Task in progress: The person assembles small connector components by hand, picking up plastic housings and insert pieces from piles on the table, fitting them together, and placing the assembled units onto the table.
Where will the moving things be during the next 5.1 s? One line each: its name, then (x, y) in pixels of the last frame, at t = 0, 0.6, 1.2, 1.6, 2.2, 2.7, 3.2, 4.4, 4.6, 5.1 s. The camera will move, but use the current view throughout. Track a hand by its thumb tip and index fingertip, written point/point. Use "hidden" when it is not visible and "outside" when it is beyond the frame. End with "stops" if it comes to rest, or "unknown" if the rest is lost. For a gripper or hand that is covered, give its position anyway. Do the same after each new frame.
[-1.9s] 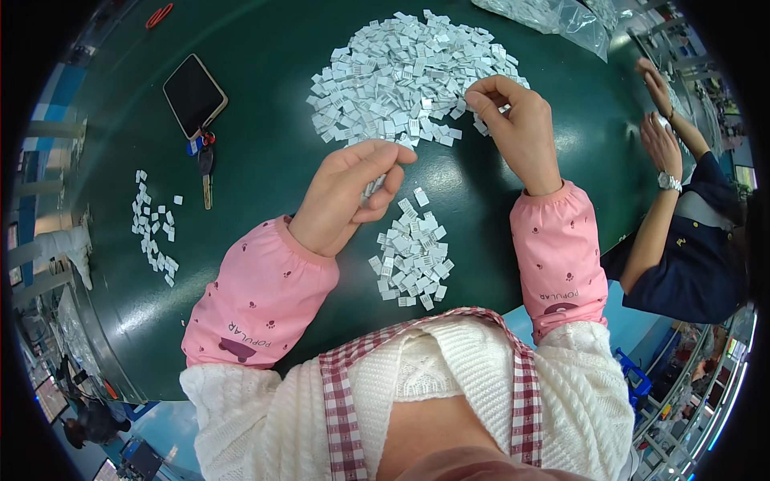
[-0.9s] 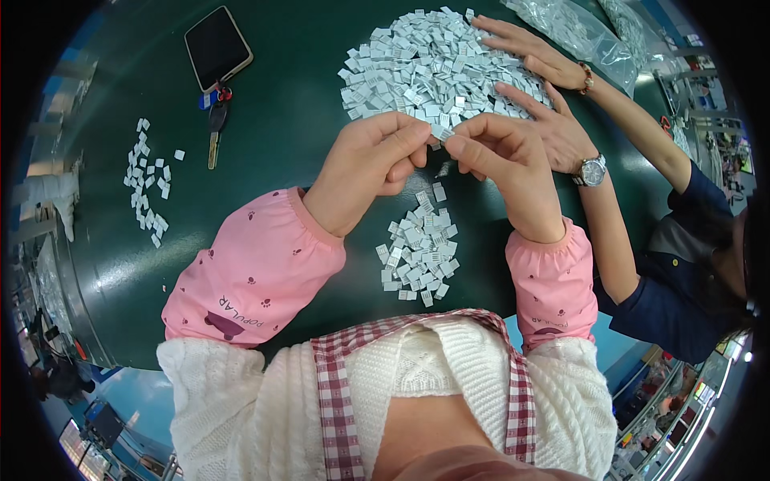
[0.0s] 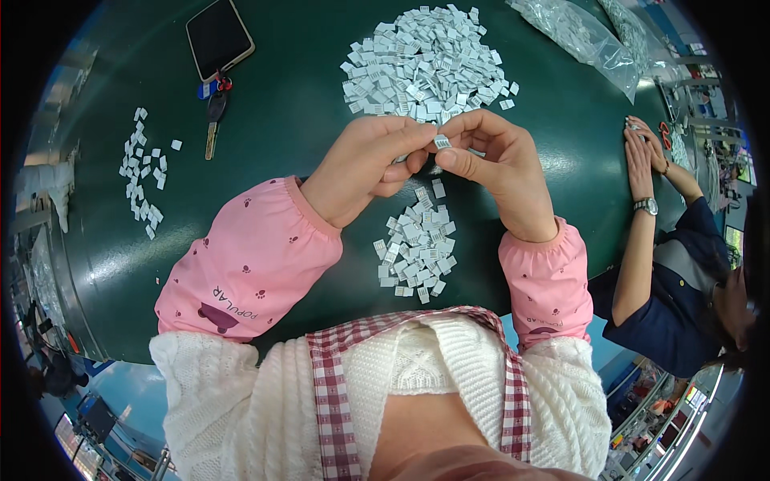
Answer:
small white connector: (507, 105) (507, 105) (506, 103) (506, 102) (452, 158) (442, 143) (438, 136) (436, 135) (435, 135) (244, 118)
handful of white connectors: (399, 159) (400, 159) (398, 164) (389, 167) (407, 153) hidden hidden (395, 156) (393, 156) (219, 165)
left hand: (428, 133)/(429, 151) (428, 133)/(426, 154) (421, 127)/(427, 151) (418, 135)/(428, 157) (442, 163)/(441, 166) (433, 153)/(437, 160) (428, 134)/(428, 148) (424, 128)/(429, 143) (424, 128)/(429, 143) (229, 125)/(249, 119)
right hand: (438, 162)/(441, 140) (438, 170)/(442, 142) (486, 138)/(489, 115) (516, 116)/(518, 108) (467, 166)/(464, 157) (450, 167)/(447, 148) (450, 152)/(451, 130) (449, 143)/(439, 126) (446, 143)/(439, 127) (518, 108)/(511, 96)

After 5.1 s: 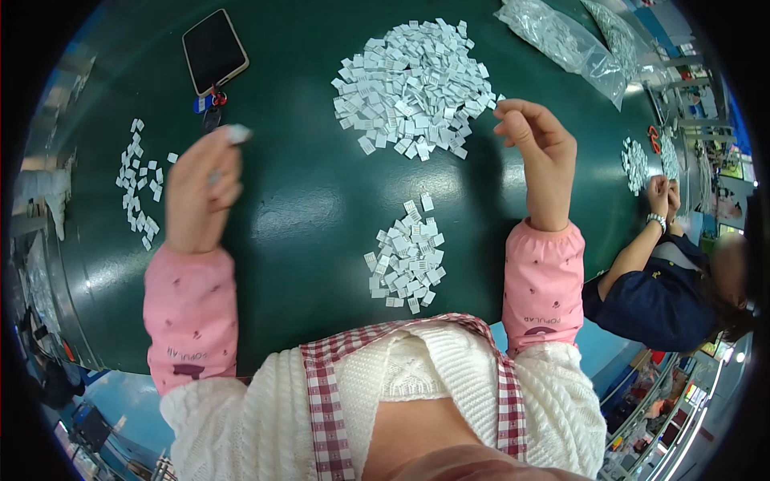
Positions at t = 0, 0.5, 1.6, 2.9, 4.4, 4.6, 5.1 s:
small white connector: (460, 152) (454, 142) (453, 142) (453, 144) (451, 142) (444, 143) (445, 149)
handful of white connectors: (214, 179) hidden (403, 161) (404, 162) hidden hidden (401, 160)
left hand: (224, 140)/(243, 134) (271, 120)/(291, 113) (435, 141)/(436, 158) (435, 138)/(436, 159) (435, 136)/(434, 150) (431, 131)/(431, 147) (433, 139)/(431, 153)
right hand: (503, 121)/(496, 109) (467, 152)/(466, 140) (445, 161)/(452, 136) (443, 163)/(452, 135) (463, 157)/(467, 148) (446, 166)/(453, 151) (439, 170)/(446, 140)

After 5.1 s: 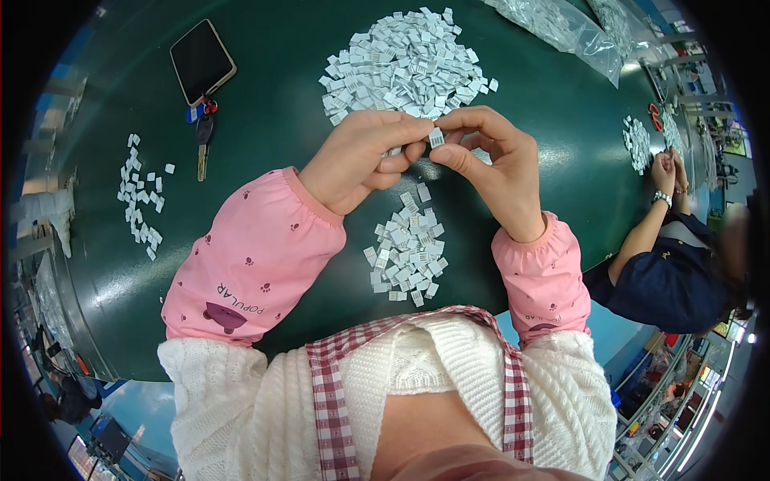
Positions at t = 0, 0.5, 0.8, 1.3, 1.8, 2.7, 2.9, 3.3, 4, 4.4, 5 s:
small white connector: (436, 137) (432, 138) (241, 156) hidden hidden hidden hidden hidden hidden hidden hidden
small white connector: hidden hidden (456, 124) (452, 130) (449, 141) (441, 133) (440, 132) (439, 134) hidden hidden hidden
handful of white connectors: (393, 152) (260, 154) (195, 164) (224, 150) hidden hidden hidden hidden (367, 119) (377, 136) hidden
left hand: (424, 128)/(423, 143) (413, 126)/(414, 139) (227, 150)/(237, 152) (268, 136)/(279, 130) (425, 131)/(425, 142) (425, 121)/(443, 126) (426, 122)/(443, 127) (424, 119)/(443, 131) (381, 82)/(395, 110) (404, 97)/(415, 115) (422, 121)/(425, 134)
right hand: (434, 160)/(438, 129) (445, 151)/(446, 123) (481, 125)/(480, 107) (467, 133)/(465, 123) (469, 141)/(468, 134) (443, 148)/(457, 132) (441, 149)/(456, 134) (442, 150)/(457, 137) (444, 137)/(447, 123) (448, 144)/(454, 134) (452, 139)/(451, 139)

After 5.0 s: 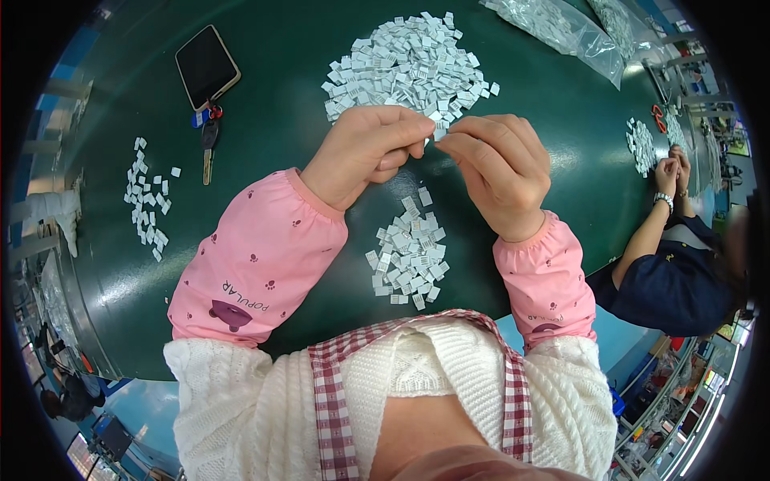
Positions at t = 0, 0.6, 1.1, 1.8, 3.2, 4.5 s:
handful of white connectors: hidden hidden hidden (397, 152) hidden (370, 126)
left hand: (422, 126)/(426, 139) (426, 138)/(427, 149) (426, 124)/(431, 142) (422, 115)/(432, 135) (423, 127)/(421, 138) (382, 82)/(389, 108)
right hand: (452, 143)/(451, 143) (442, 155)/(441, 140) (450, 149)/(453, 148) (449, 149)/(454, 144) (450, 134)/(442, 142) (430, 153)/(429, 140)

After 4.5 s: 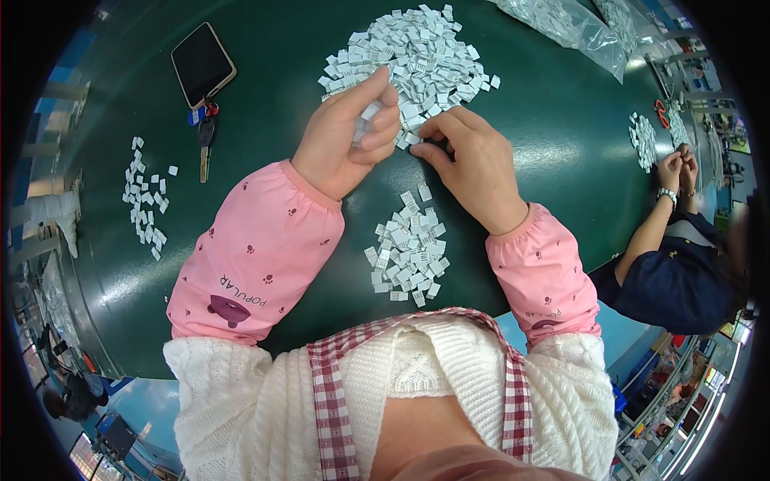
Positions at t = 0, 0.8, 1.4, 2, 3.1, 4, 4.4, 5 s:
small white connector: (413, 138) (433, 129) (445, 143) hidden hidden hidden hidden hidden
small white connector: hidden hidden hidden (431, 120) (437, 114) (435, 119) (433, 128) (433, 140)
handful of white connectors: (367, 120) (385, 121) (376, 124) (366, 126) (396, 136) (398, 137) (401, 141) (405, 147)
left hand: (379, 75)/(386, 101) (423, 124)/(420, 136) (432, 136)/(434, 154) (379, 85)/(385, 111) (411, 104)/(422, 123) (420, 115)/(425, 122) unknown
right hand: (429, 147)/(428, 134) (444, 128)/(437, 133) (446, 127)/(434, 118) (448, 128)/(448, 116) (454, 122)/(454, 112) (442, 135)/(443, 114) (434, 146)/(444, 127) (452, 155)/(456, 136)

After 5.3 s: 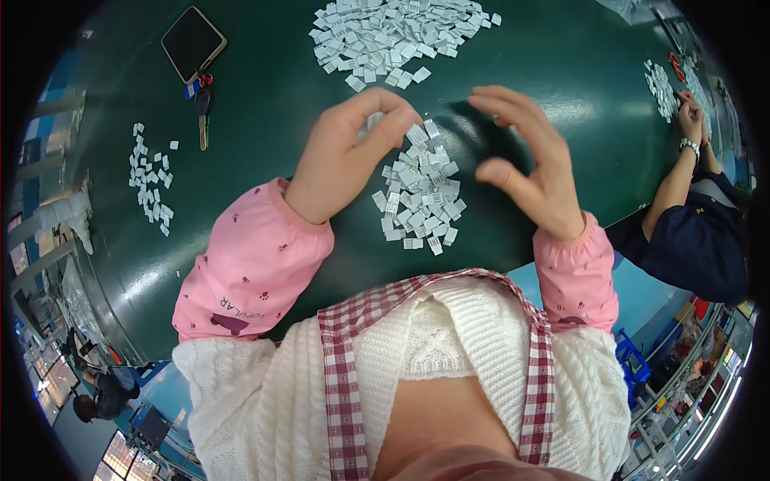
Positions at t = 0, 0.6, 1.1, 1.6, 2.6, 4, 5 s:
small pile of white connectors: (421, 194) (416, 189) (409, 188) (440, 207) (422, 191) stops
left hand: (412, 124)/(417, 127) (394, 147)/(413, 137) (357, 134)/(370, 109) (454, 185)/(462, 147) (412, 94)/(414, 84) (402, 63)/(417, 50) (402, 62)/(420, 53)
right hand: (471, 175)/(476, 108) (419, 252)/(436, 131) (406, 235)/(415, 131) (588, 360)/(525, 316) (462, 82)/(453, 58) (426, 82)/(428, 58) (425, 78)/(426, 59)

